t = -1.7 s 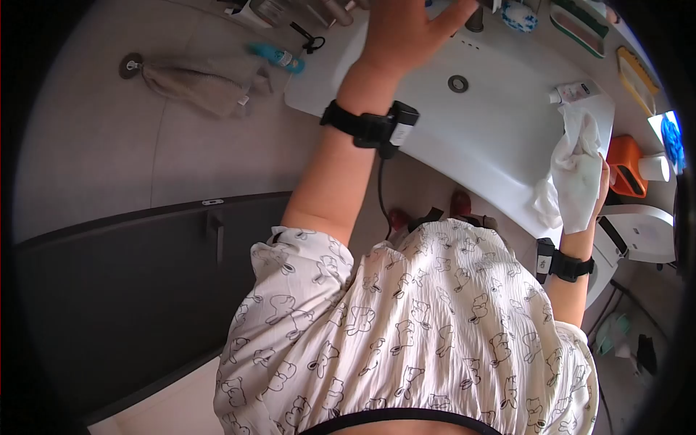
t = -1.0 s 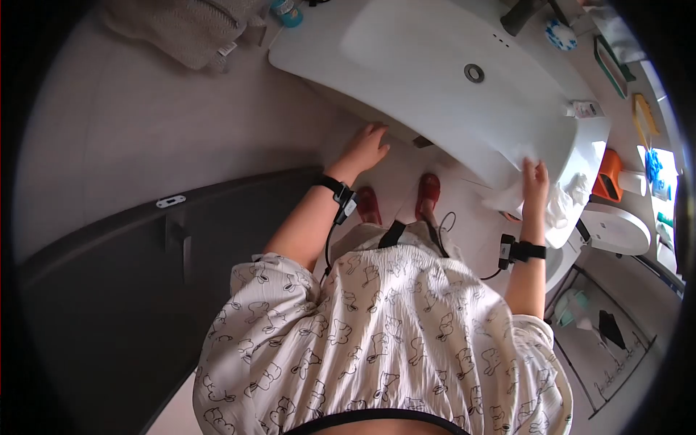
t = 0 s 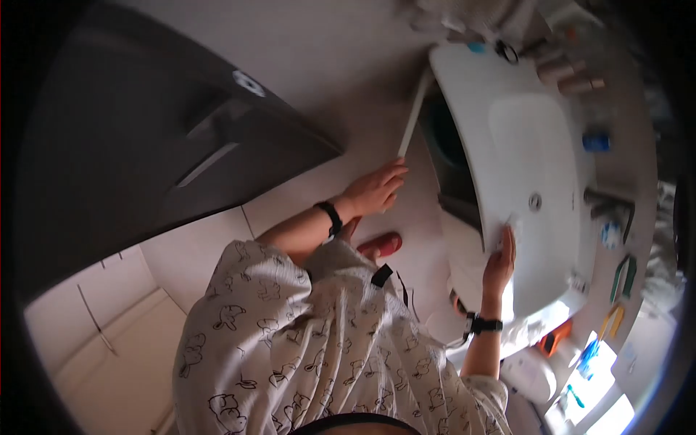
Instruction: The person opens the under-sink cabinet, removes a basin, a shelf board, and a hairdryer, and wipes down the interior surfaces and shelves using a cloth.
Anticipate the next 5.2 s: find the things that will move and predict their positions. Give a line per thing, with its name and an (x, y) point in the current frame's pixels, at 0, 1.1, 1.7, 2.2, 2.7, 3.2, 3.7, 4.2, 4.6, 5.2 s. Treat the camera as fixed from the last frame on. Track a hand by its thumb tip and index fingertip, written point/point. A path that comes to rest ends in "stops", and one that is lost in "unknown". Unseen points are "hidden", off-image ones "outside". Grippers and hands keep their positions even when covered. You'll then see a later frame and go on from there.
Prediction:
white wiping cloth: (512, 228) (361, 134) (422, 201) (392, 194) (364, 184) (354, 185) (362, 194) (413, 201) (482, 268) (455, 294)
wide white cabinet door: (413, 117) (386, 122) (368, 143) (389, 100) stops
narrow white cabinet door: (459, 239) (459, 239) (459, 239) (459, 239) (463, 234) (487, 232) (481, 220) (465, 245) (455, 269) (460, 282)
left hand: (395, 195)/(405, 183) (342, 177)/(339, 153) (333, 207)/(329, 194) (392, 179)/(404, 188) (365, 169)/(376, 176) (353, 173)/(365, 177) (366, 186)/(372, 192) (416, 203)/(420, 197) (474, 259)/(486, 261) (443, 287)/(454, 298)
right hand: (503, 256)/(508, 228) (356, 164)/(343, 143) (435, 212)/(435, 191) (438, 205)/(449, 193) (470, 232)/(478, 220) (445, 270)/(455, 264) (477, 238)/(500, 234) (460, 262)/(475, 254) (446, 294)/(460, 284) (462, 305)/(472, 303)

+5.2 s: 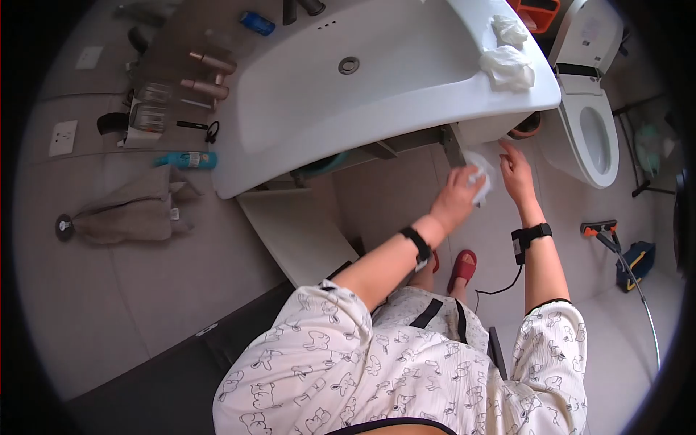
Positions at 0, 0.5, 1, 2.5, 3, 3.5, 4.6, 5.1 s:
white wiping cloth: (480, 176) (409, 261) (411, 162) hidden (400, 149) (417, 133) (444, 138) (439, 141)
narrow white cabinet door: (478, 158) (463, 172) stops
teal plastic basin: (322, 164) (322, 164) (322, 164) (322, 164) (322, 164) (344, 149) (391, 202) (411, 205)
left hand: (470, 195)/(485, 178) (393, 247)/(400, 250) (409, 184)/(411, 170) (384, 233)/(370, 223) (366, 228)/(353, 227) (346, 175)/(349, 170) (362, 218)/(364, 216) (394, 200)/(395, 198)
right hand: (506, 157)/(502, 141) (498, 231)/(498, 232) (418, 167)/(413, 161) (429, 128)/(429, 116) (415, 153)/(409, 146) (441, 149)/(433, 142) (447, 150)/(437, 145) (438, 148)/(436, 145)

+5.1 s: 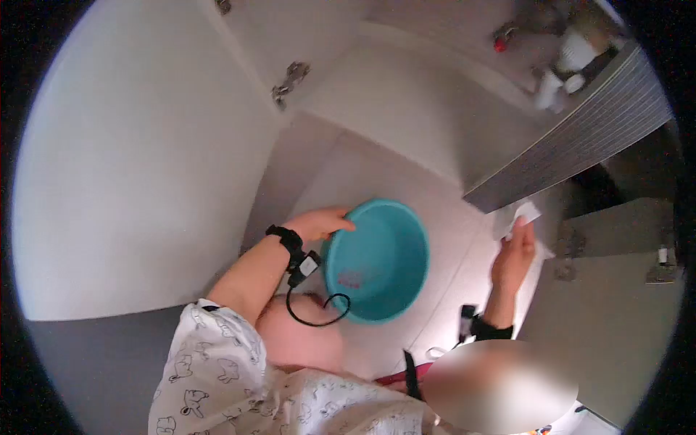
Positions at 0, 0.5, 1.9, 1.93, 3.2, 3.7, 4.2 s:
white wiping cloth: (524, 215) (644, 126) (506, 185) (501, 185) (357, 98) (447, 115) (374, 84)
teal plastic basin: (376, 261) (417, 231) (428, 231) stops
left hand: (357, 227)/(358, 226) (372, 217)/(366, 220) (399, 149)/(404, 143) (402, 154)/(407, 151) (364, 108)/(359, 88) (454, 141)/(461, 127) (382, 95)/(375, 76)

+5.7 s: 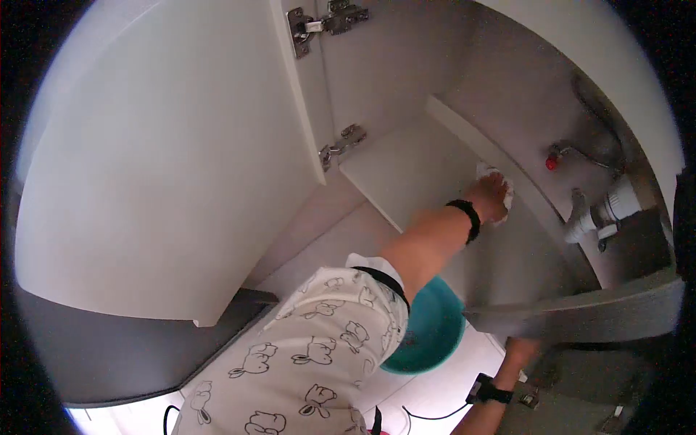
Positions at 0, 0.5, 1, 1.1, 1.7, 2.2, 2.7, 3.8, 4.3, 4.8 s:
white wiping cloth: (499, 189) (533, 259) (433, 169) (412, 146) (510, 265) (430, 133) (464, 145) (433, 130) (473, 172) (434, 142)
left hand: (498, 208)/(503, 185) (523, 278)/(533, 266) (433, 185)/(441, 164) (414, 167)/(418, 147) (500, 287)/(523, 269) (437, 141)/(434, 123) (476, 167)/(463, 143) (437, 141)/(431, 120) (466, 190)/(475, 174) (399, 17)/outside
right hand: (522, 328)/(532, 321) (521, 318)/(531, 311) (523, 321)/(534, 314) (524, 318)/(535, 310) (529, 319)/(541, 308) (529, 327)/(543, 317) (524, 323)/(540, 312) (525, 327)/(540, 316) (524, 326)/(539, 316) (522, 314)/(535, 303)

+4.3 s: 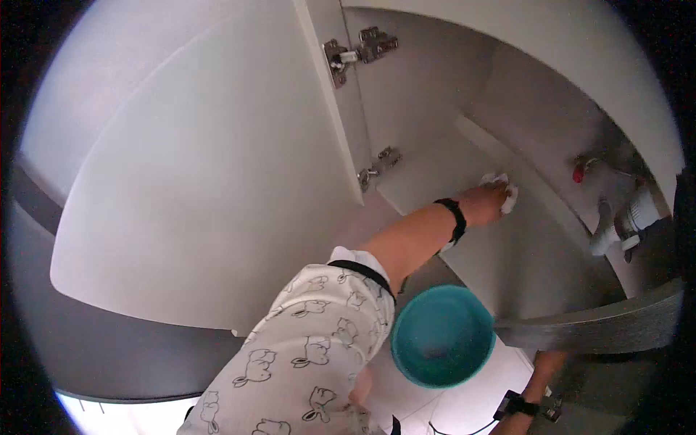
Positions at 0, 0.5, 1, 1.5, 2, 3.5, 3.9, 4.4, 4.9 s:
white wiping cloth: (505, 192) (468, 164) (425, 136) (419, 50) (404, 43) (403, 52) (409, 53) (357, 65) (372, 104)
left hand: (498, 210)/(506, 195) (431, 45)/(431, 26) (418, 163)/(426, 139) (416, 31)/(424, 13) (391, 69)/(385, 68) (385, 70)/(388, 65) (380, 55)/(385, 55) (335, 94)/(346, 76) (377, 68)/(376, 57)
right hand: (551, 343)/(566, 332) (550, 331)/(563, 320) (556, 332)/(574, 320) (559, 329)/(572, 319) (565, 330)/(577, 320) (560, 320)/(572, 307) (564, 326)/(577, 313) (565, 333)/(577, 320) (559, 335)/(571, 323)

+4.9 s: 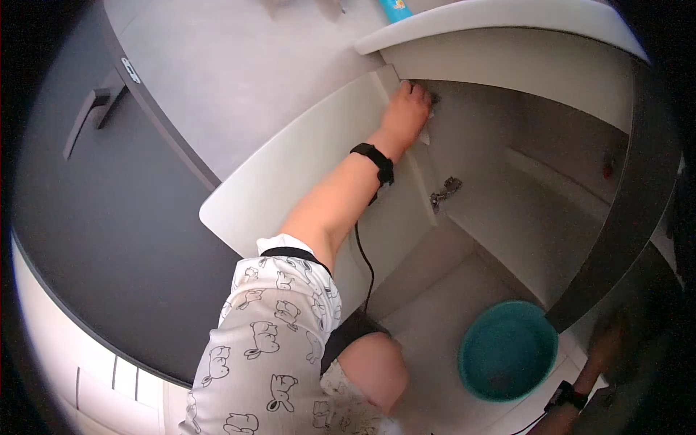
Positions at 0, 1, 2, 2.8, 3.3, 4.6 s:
white wiping cloth: (424, 133) (423, 167) (454, 199) (466, 188) (476, 183) (501, 249)
left hand: (423, 109)/(422, 102) (419, 180)/(426, 168) (446, 220)/(448, 207) (457, 207)/(463, 191) (462, 197)/(465, 192) (478, 214)/(480, 229)
right hand: (609, 325)/(620, 311) (609, 320)/(619, 312) (608, 330)/(621, 321) (604, 331)/(613, 322) (602, 332)/(611, 327) (597, 330)/(604, 330)

